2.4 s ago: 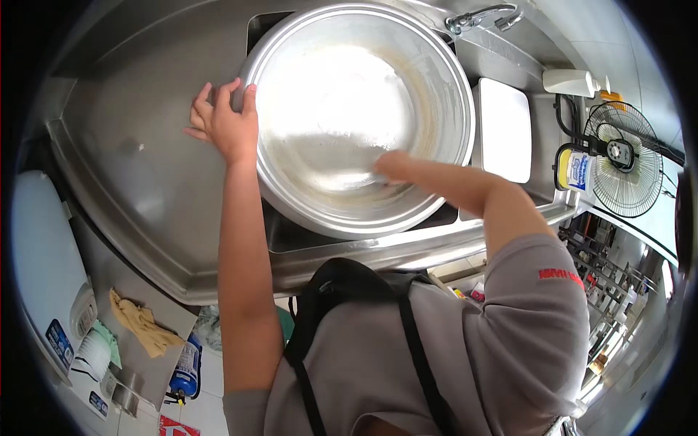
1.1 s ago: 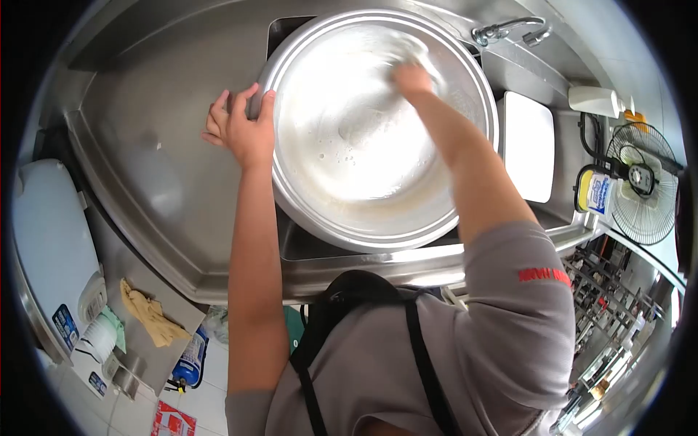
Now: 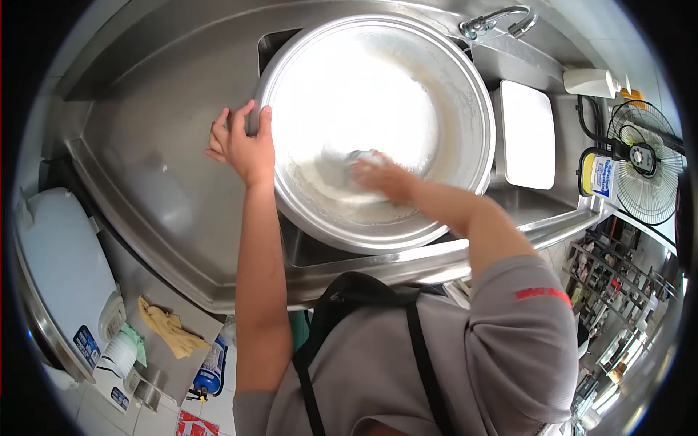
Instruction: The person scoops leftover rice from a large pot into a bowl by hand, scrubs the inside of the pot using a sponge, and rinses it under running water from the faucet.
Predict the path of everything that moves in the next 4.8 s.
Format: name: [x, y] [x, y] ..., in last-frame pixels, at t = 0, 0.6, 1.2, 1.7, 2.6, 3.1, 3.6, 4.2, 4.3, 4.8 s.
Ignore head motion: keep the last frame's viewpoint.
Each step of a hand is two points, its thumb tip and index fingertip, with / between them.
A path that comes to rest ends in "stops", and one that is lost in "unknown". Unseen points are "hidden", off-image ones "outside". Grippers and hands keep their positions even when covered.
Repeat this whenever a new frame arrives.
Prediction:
large metal pot: [376, 133] [379, 135] [379, 137] [379, 137] [376, 141] [378, 138] [387, 149] [393, 140] [388, 135] [382, 133]
soapy sponge: [359, 162] [364, 191] [386, 70] [295, 126] [437, 80] [295, 145] [420, 166] [517, 111] [534, 123] [620, 184]
left hand: [269, 113]/[254, 106] [270, 112]/[256, 108] [271, 114]/[256, 109] [268, 112]/[252, 107] [271, 115]/[255, 103] [270, 112]/[251, 99] [262, 116]/[231, 108] [292, 217]/[292, 209] [285, 217]/[288, 207] [273, 226]/[275, 211]
right hand: [369, 170]/[349, 165] [371, 198]/[357, 196] [386, 83]/[384, 78] [301, 123]/[302, 121] [438, 103]/[424, 94] [290, 154]/[295, 154] [412, 186]/[419, 169] [518, 100]/[514, 86] [535, 111]/[529, 98] [627, 194]/[625, 193]

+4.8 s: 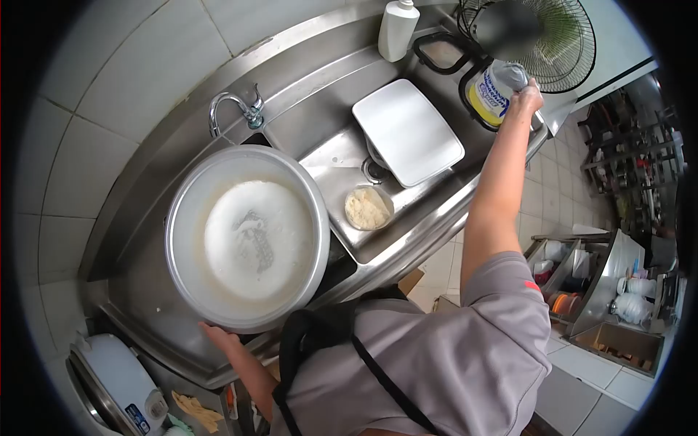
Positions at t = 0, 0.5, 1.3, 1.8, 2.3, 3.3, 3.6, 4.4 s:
large metal pot: [248, 238] [214, 265] [183, 276] [189, 257] [188, 249] [210, 227] [207, 227] [212, 229]
left hand: [197, 322]/[207, 315] [143, 331]/[151, 315] [126, 309]/[135, 311] [134, 283]/[147, 295] [133, 267]/[145, 280] [158, 251]/[167, 261] stops
right hand: [526, 77]/[523, 79] [361, 78]/[357, 73] [267, 87]/[251, 82] [265, 108]/[256, 105] [201, 171]/[209, 179] [207, 181]/[205, 181] [253, 218]/[256, 219] [235, 197]/[235, 194]

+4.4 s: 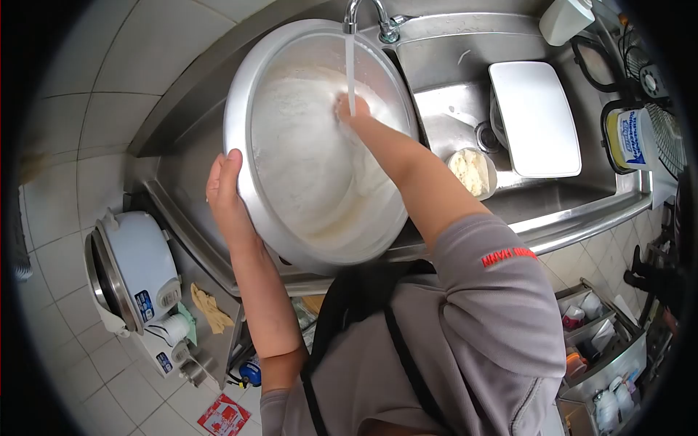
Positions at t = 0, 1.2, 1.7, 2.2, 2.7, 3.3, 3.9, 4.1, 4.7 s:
large metal pot: [322, 144] [321, 170] [251, 181] [224, 180] [300, 176] [314, 156] [316, 153] [317, 161] [313, 164]
left hand: [232, 149]/[242, 164] [224, 159]/[234, 171] [184, 244]/[197, 290] [209, 269]/[222, 320] [203, 181]/[211, 198] [223, 158]/[236, 170] [192, 171]/[233, 178] stops
right hand: [338, 107]/[339, 104] [383, 194]/[382, 181] [331, 146]/[330, 144] [319, 141]/[320, 142] [332, 93]/[337, 94] [318, 87]/[328, 87] [351, 186]/[349, 192] [277, 196]/[265, 215] [385, 175]/[373, 167]

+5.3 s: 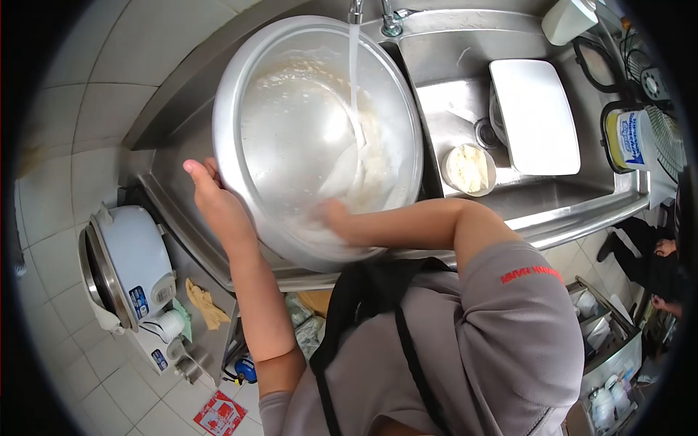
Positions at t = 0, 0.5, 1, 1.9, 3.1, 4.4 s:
large metal pot: [318, 142] [321, 142] [321, 141] [322, 138] [321, 158] [231, 175]
right hand: [309, 193]/[304, 200] [271, 62]/[233, 79] [370, 165]/[362, 159] [330, 82]/[328, 82] [334, 232]/[326, 220] [323, 154]/[322, 155]

